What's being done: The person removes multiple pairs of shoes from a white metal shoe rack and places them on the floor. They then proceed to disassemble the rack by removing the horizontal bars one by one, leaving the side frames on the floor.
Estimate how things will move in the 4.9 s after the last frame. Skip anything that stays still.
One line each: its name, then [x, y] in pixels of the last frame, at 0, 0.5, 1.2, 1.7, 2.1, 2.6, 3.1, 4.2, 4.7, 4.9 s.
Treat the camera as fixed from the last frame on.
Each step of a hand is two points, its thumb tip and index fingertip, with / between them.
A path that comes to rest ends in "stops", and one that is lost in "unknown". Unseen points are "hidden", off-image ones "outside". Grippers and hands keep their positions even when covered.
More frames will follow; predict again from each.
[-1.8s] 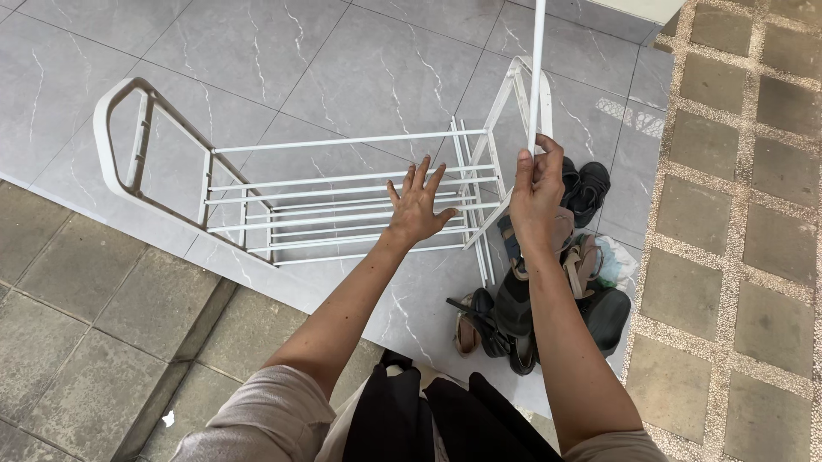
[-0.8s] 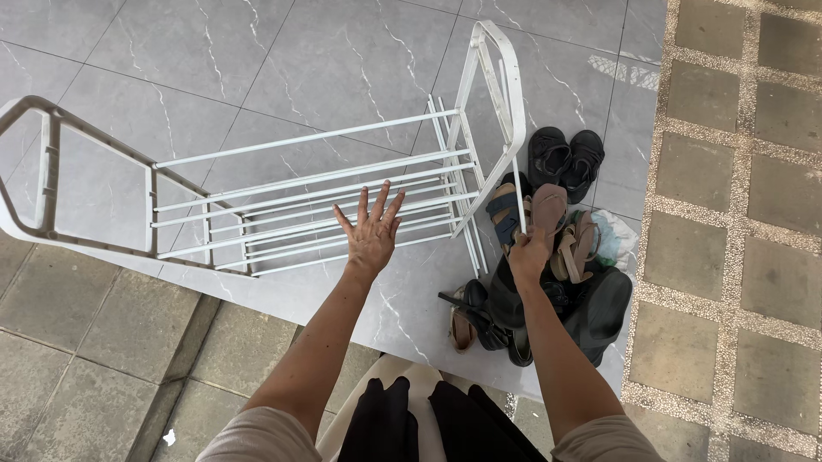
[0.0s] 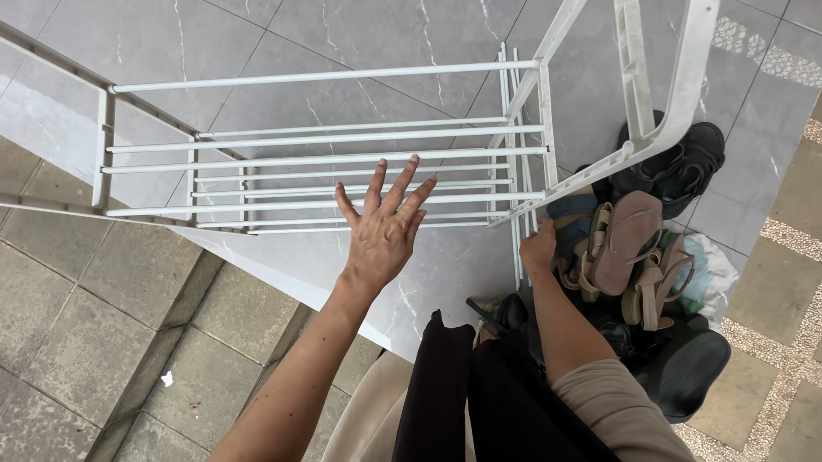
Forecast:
white metal rod: [524, 154] [521, 149] [500, 181] stops
white metal rod: [326, 204] [326, 204] [326, 204] [326, 204] [326, 204] [419, 215] [420, 221] [423, 223] [441, 234] [436, 235]
white metal shoe rack: [334, 164] [334, 164] [334, 164] [334, 164] [334, 164] [367, 208] [357, 219] [328, 234] [319, 247] [304, 250]
left hand: [419, 213]/[434, 182] [420, 211]/[437, 180] [406, 237]/[408, 189] [231, 216]/[197, 187] [130, 253]/[102, 264] [183, 235]/[188, 249] [183, 243]/[189, 250] [179, 242]/[186, 247] stops
right hand: [534, 236]/[539, 222] [532, 230]/[536, 221] [489, 244]/[494, 233] [404, 238]/[400, 227] [284, 241]/[281, 232] [213, 259]/[220, 248] [204, 253]/[219, 250] [213, 249]/[222, 241] [228, 274]/[261, 270] [227, 278]/[238, 264]

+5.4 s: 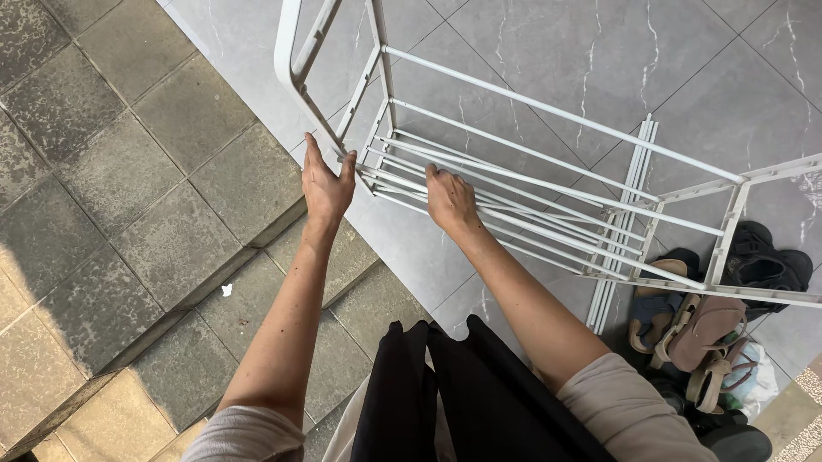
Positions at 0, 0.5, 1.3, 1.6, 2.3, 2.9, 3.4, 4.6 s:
white metal rod: [529, 227] [538, 216] [491, 187] [475, 190] [462, 199] [462, 213] [461, 184] [631, 199]
white metal shoe rack: [529, 186] [579, 174] [579, 174] [563, 167] [544, 159] [529, 157] [522, 155] [511, 156]
left hand: [354, 154]/[305, 133] [445, 210]/[432, 166] [621, 250]/[637, 228] [659, 255]/[675, 236] [653, 250]/[649, 236] [663, 254]/[641, 262] [641, 249]/[643, 235] [620, 36]/[627, 46]
right hand: [443, 193]/[436, 175] [534, 216]/[532, 205] [715, 224]/[722, 227] [682, 229]/[691, 206] [669, 235]/[680, 205] [667, 235]/[678, 203] [670, 232]/[682, 199] [532, 263]/[544, 241]

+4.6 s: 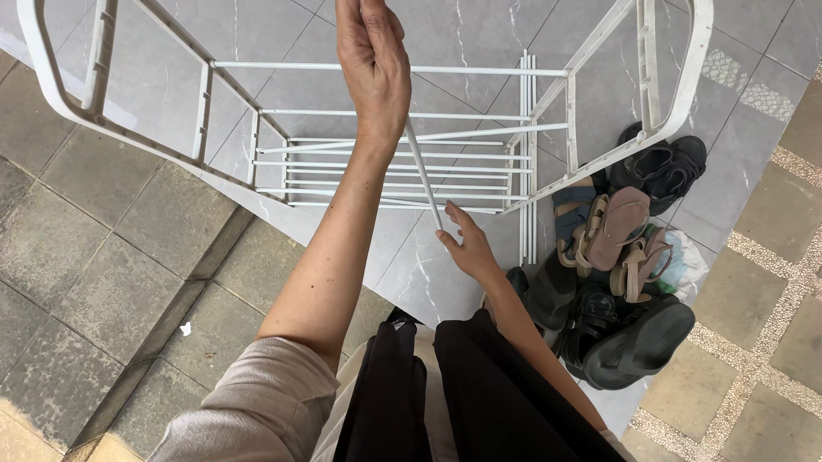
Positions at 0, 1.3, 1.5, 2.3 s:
white metal rod: [414, 144] [639, 137] [573, 184] [544, 136]
left hand: outside/[395, 5] [525, 243]/[513, 207] [513, 238]/[504, 204] [474, 185]/[469, 154]
right hand: [439, 230]/[446, 206] [581, 254]/[593, 242] [555, 250]/[566, 228] [533, 188]/[543, 177]

